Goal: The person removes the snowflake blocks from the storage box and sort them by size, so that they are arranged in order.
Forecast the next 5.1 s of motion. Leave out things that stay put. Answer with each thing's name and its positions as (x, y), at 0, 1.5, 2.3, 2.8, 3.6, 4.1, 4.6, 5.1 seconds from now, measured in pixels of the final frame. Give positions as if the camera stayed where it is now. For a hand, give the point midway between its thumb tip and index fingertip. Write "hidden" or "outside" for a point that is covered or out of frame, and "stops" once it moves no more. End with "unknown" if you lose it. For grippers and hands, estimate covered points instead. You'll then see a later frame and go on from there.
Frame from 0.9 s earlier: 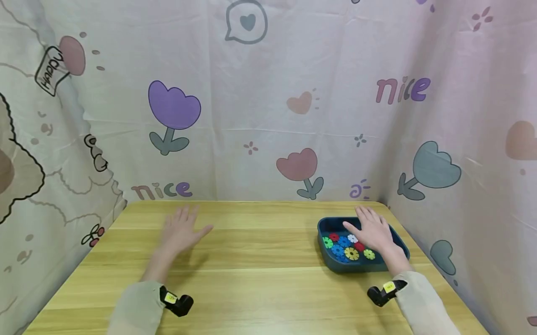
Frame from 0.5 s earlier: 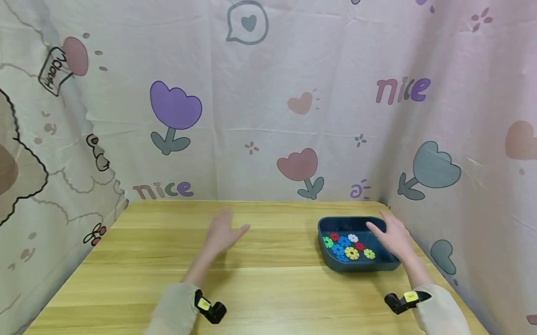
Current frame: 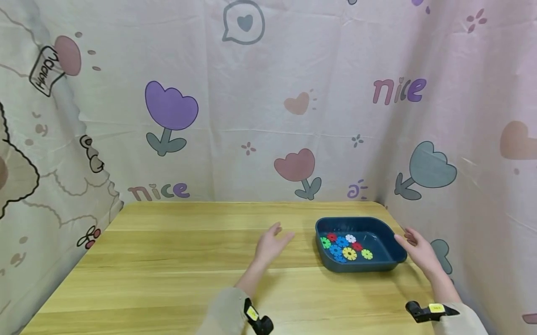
dark teal storage box: (360, 245) (347, 245) (318, 245) (295, 248) (259, 259) (235, 261) (224, 259) (224, 260)
large yellow snowflake block: (349, 253) (336, 253) (308, 253) (287, 258) (253, 270) (231, 272) (221, 270) (221, 270)
large blue snowflake block: (342, 242) (329, 242) (304, 242) (284, 245) (252, 255) (231, 257) (221, 255) (219, 255)
large blue snowflake block: (340, 258) (325, 258) (296, 258) (274, 263) (237, 277) (214, 281) (203, 280) (203, 280)
large green snowflake block: (325, 242) (312, 242) (285, 241) (264, 245) (230, 255) (209, 258) (198, 257) (198, 257)
left hand: (281, 228) (305, 244) (273, 243) (249, 247) (208, 259) (182, 262) (170, 262) (176, 256)
right hand: (400, 234) (385, 251) (354, 249) (331, 250) (296, 260) (274, 261) (262, 257) (265, 238)

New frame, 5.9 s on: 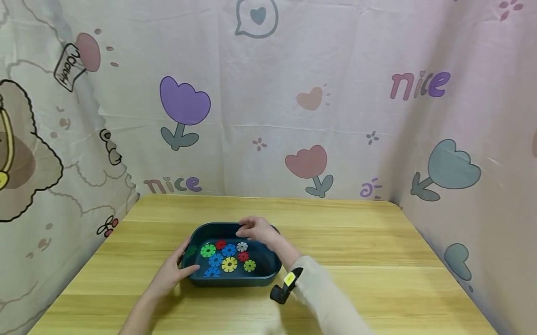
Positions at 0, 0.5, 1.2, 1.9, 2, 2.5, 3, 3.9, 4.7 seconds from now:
large yellow snowflake block: (229, 264) (229, 264) (228, 265) (229, 266) (228, 266) (239, 249) (280, 228) (296, 247) (296, 249)
right hand: (231, 230) (220, 258) (222, 267) (224, 268) (224, 266) (235, 247) (279, 228) (294, 248) (294, 233)

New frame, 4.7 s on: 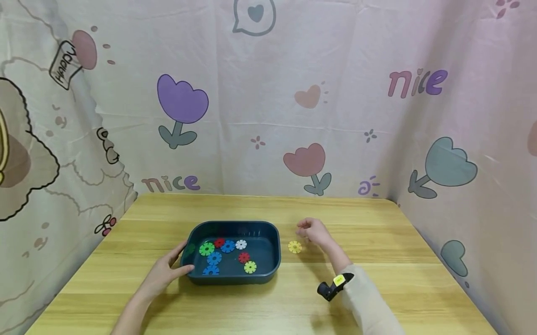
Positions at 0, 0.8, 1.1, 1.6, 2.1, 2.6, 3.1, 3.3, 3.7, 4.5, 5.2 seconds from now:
large blue snowflake block: (227, 246) (227, 246) (227, 246) (227, 246) (227, 249) (227, 250) (232, 246) (238, 241) (251, 230) (304, 237) (309, 247)
right hand: (293, 231) (245, 223) (227, 229) (220, 240) (218, 249) (221, 252) (227, 244) (232, 238) (247, 227) (302, 237) (308, 246)

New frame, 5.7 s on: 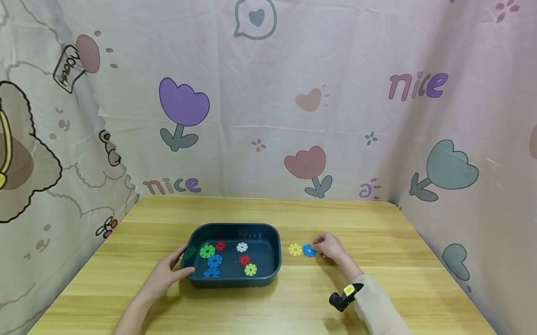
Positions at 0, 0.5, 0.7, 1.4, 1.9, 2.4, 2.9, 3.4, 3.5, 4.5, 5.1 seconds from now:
large blue snowflake block: (211, 273) (211, 273) (211, 273) (211, 273) (211, 273) (211, 273) (210, 273) (211, 271) (212, 270) (256, 234) (302, 234)
right hand: (309, 248) (302, 236) (292, 230) (244, 227) (212, 247) (201, 269) (204, 276) (204, 271) (205, 270) (251, 232) (298, 234)

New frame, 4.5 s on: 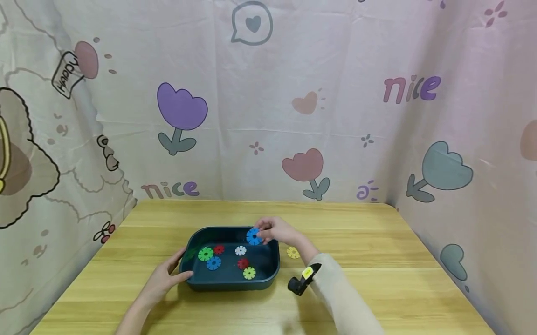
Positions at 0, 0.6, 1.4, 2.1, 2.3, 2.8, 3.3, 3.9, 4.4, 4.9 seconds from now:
large blue snowflake block: (254, 236) (300, 236) (322, 252) stops
right hand: (249, 235) (296, 236) (321, 251) (321, 250) (318, 244) (288, 229) (244, 228) (206, 242) (198, 251) (198, 256)

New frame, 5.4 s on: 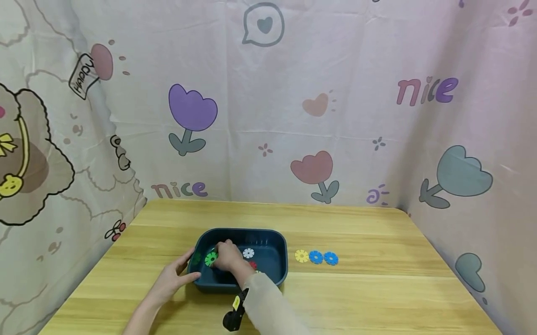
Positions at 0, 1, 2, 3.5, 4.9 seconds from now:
large green snowflake block: (211, 259) (228, 241) (300, 235) (345, 258) hidden
right hand: (206, 261) (224, 239) (299, 236) (346, 258) (300, 232)

